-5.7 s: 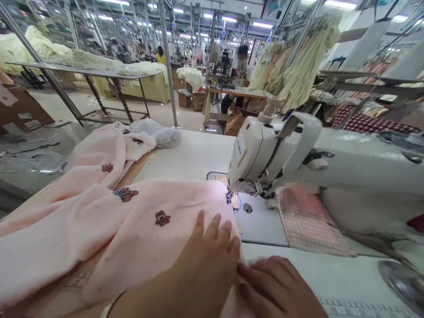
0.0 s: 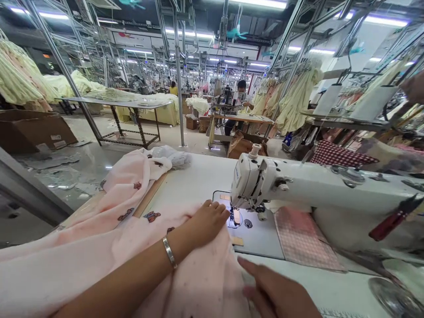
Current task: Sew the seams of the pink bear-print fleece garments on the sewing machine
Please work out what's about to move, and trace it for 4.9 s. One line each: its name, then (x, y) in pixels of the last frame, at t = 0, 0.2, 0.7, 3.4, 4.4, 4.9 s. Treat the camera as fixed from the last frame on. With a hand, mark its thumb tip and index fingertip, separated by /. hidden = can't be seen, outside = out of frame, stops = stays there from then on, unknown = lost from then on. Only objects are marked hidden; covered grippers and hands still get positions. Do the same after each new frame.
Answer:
pink bear-print fleece garment: (139, 247) (138, 252) (139, 250) (166, 200) (159, 209) (158, 211)
left hand: (217, 219)/(221, 224) (216, 219)/(220, 221) (223, 267)/(233, 251) (223, 189)/(227, 183) (220, 243)/(215, 247) (218, 238)/(222, 232)

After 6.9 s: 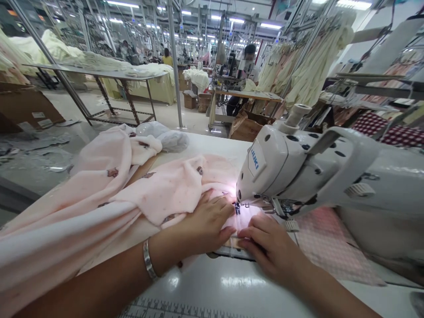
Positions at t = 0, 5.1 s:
left hand: (232, 226)/(235, 217) (121, 291)/(135, 272)
right hand: (244, 239)/(239, 240) outside/(299, 303)

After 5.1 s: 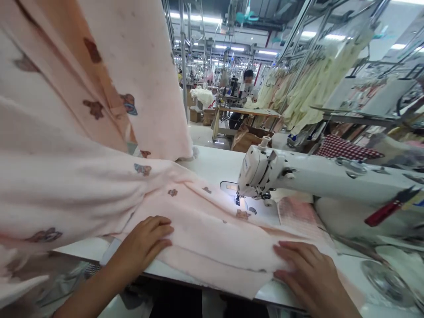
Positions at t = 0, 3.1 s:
pink bear-print fleece garment: (132, 190) (147, 224)
rounded pink fleece piece: (245, 256) (343, 255)
left hand: (169, 241)/(174, 234) (209, 252)/(215, 221)
right hand: (279, 272)/(276, 252) (353, 280)/(346, 273)

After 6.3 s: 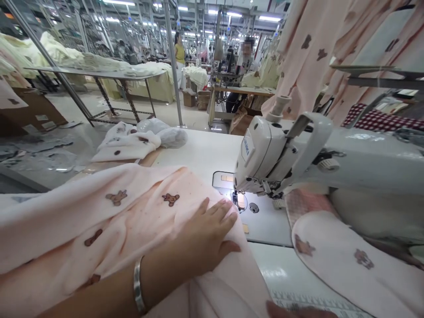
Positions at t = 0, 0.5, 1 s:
pink bear-print fleece garment: (129, 225) (141, 219) (153, 217)
left hand: (240, 245)/(237, 216) (237, 232)/(238, 208) (268, 295)/(255, 279)

